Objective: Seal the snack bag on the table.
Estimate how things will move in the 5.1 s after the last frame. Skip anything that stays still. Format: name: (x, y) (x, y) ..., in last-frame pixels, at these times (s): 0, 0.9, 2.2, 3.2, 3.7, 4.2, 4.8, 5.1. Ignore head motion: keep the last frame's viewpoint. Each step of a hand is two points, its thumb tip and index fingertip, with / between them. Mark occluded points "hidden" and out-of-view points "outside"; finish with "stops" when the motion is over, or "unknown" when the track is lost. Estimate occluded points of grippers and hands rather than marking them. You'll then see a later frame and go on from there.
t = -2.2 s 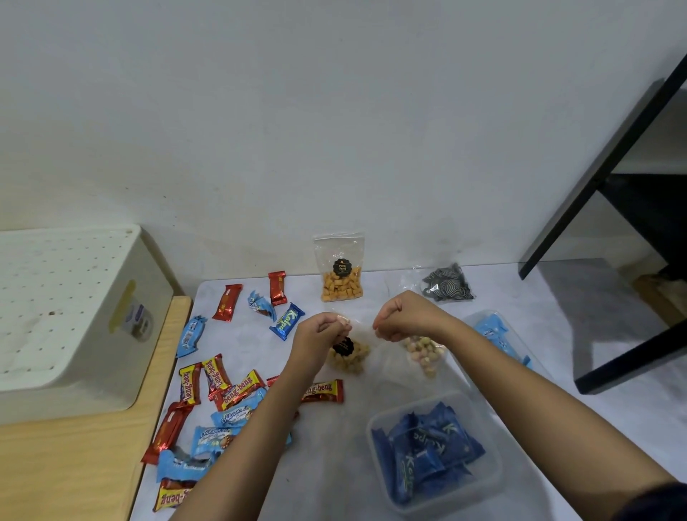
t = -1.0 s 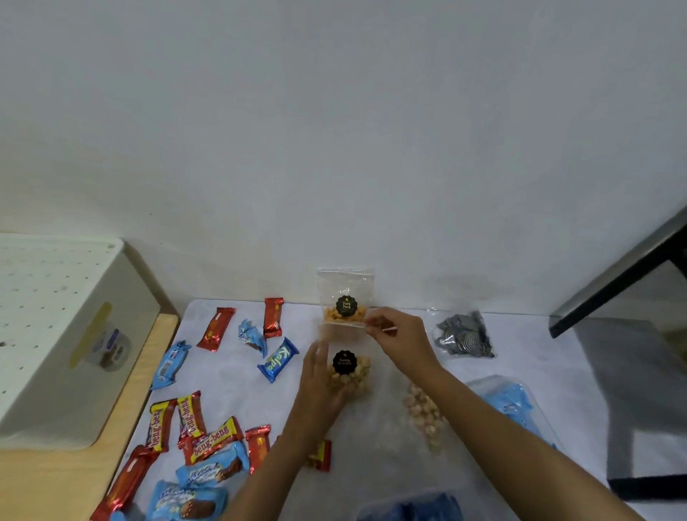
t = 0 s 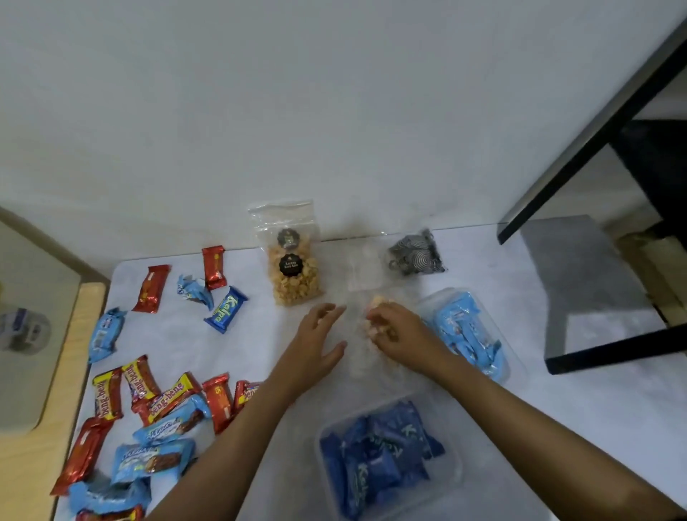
clear zip bag of pastel snacks: (375, 325) (358, 321) (368, 329) (372, 340) (375, 345) (376, 352) (384, 353) (387, 353)
left hand: (347, 339)/(345, 301) (331, 350)/(332, 333) (345, 317)/(349, 311) (347, 325)/(352, 324) (359, 332)/(363, 330) (366, 337)/(370, 335) (381, 336)/(391, 338) (388, 333)/(392, 336)
right hand: (373, 334)/(366, 315) (370, 358)/(367, 329) (412, 312)/(416, 312) (414, 329)/(414, 334) (404, 331)/(407, 337) (395, 338)/(397, 347) (397, 332)/(404, 341) (394, 333)/(407, 343)

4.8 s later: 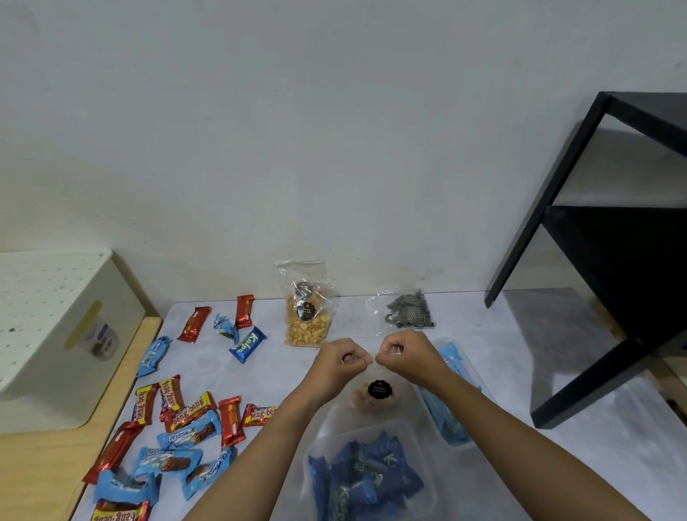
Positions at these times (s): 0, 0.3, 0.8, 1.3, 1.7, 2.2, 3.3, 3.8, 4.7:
clear zip bag of pastel snacks: (375, 389) (377, 390) (373, 382) (371, 383) (367, 374) (369, 385) (358, 374) (326, 356) (309, 325)
left hand: (365, 360)/(373, 361) (371, 358)/(374, 360) (360, 353)/(363, 351) (359, 352)/(361, 351) (350, 348)/(339, 361) (366, 358)/(372, 364) (359, 349)/(367, 358) (344, 369)/(307, 333) (330, 342)/(311, 311)
right hand: (378, 358)/(383, 365) (376, 359)/(386, 366) (380, 355)/(384, 357) (387, 356)/(381, 358) (382, 350)/(380, 352) (376, 366)/(377, 364) (380, 362)/(378, 354) (352, 337)/(345, 332) (344, 303)/(346, 297)

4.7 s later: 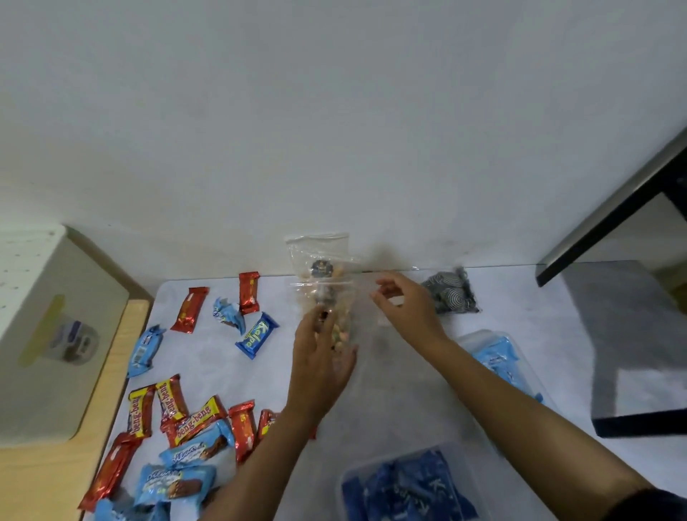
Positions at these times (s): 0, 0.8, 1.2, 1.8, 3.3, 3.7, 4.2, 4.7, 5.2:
clear zip bag of pastel snacks: (332, 320) (316, 326) stops
clear zip bag of dark snacks: (445, 291) (445, 291) (425, 290) (430, 312) (405, 359) (407, 361) (406, 368) (397, 374) (398, 377)
left hand: (361, 344)/(335, 305) (394, 314)/(377, 282) (399, 314)/(380, 282) (435, 308)/(377, 249) (371, 338)/(366, 317) (371, 336)/(380, 337) (365, 328)/(372, 336) (360, 331)/(367, 333) (378, 337)/(384, 342)
right hand: (375, 293)/(377, 284) (424, 316)/(411, 299) (424, 297)/(415, 296) (437, 295)/(432, 295) (443, 340)/(442, 335) (449, 333)/(452, 341) (442, 338)/(438, 345) (420, 347)/(418, 353) (406, 341)/(408, 347)

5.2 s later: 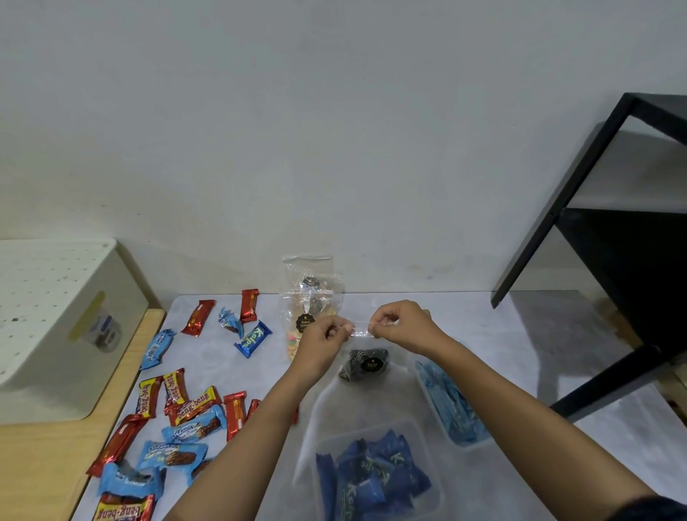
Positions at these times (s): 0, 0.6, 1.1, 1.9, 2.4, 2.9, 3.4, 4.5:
left hand: (349, 326)/(353, 328) (348, 327)/(354, 329) (345, 328)/(350, 333) (350, 328)/(354, 336) (345, 328)/(349, 330) (362, 332)/(363, 334) (348, 344)/(351, 335) (358, 331)/(364, 337)
right hand: (369, 326)/(371, 332) (362, 326)/(371, 333) (360, 325)/(368, 330) (361, 328)/(367, 333) (388, 335)/(379, 338) (380, 334)/(381, 338) (393, 341)/(392, 341) (380, 340)/(381, 345)

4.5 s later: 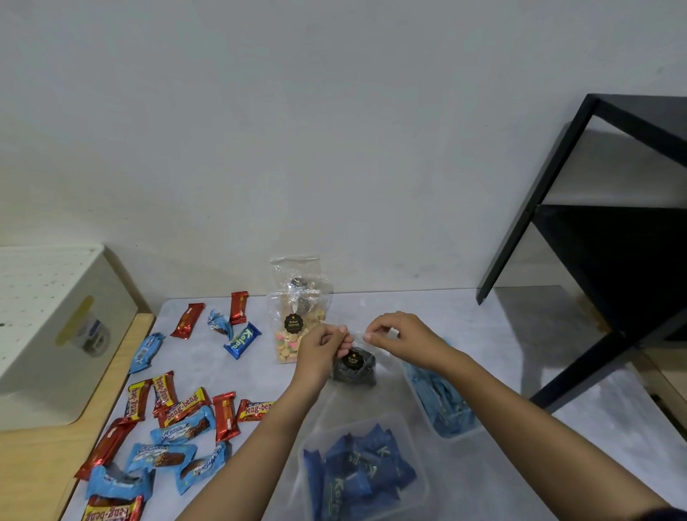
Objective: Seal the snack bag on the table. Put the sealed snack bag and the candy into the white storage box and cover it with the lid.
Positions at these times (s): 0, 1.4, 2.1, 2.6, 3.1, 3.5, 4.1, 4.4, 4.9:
clear zip bag of dark snacks: (354, 362) (358, 359) (357, 340) (367, 307) (368, 300) stops
left hand: (344, 328)/(349, 333) (342, 335)/(349, 336) (365, 341)/(334, 308) (375, 311)/(346, 275) (376, 303)/(345, 272) (357, 298)/(342, 276) outside outside outside
right hand: (364, 335)/(365, 340) (376, 347)/(371, 343) (378, 304)/(375, 299) (387, 260)/(389, 257) (395, 258)/(397, 256) (381, 282)/(374, 270) (93, 357)/(115, 313) outside outside

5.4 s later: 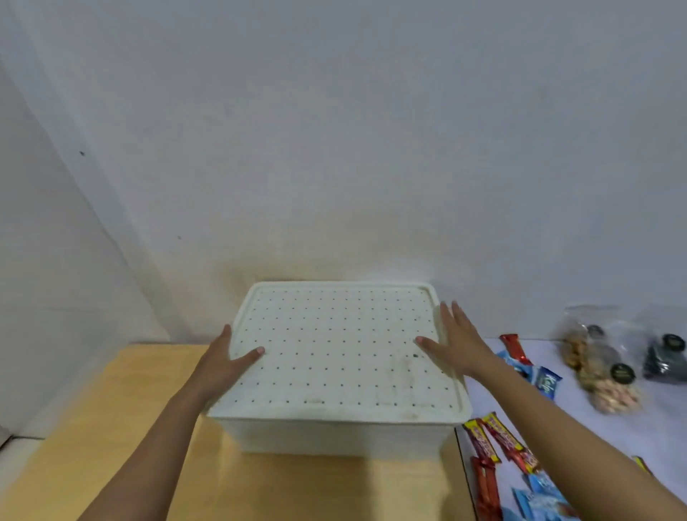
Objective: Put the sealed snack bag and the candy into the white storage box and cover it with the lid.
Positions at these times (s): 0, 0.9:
white perforated box lid: (341, 348) (324, 326)
left hand: (266, 345)/(228, 324) (209, 350)/(180, 305)
right hand: (413, 336)/(441, 298) (368, 343)/(421, 294)

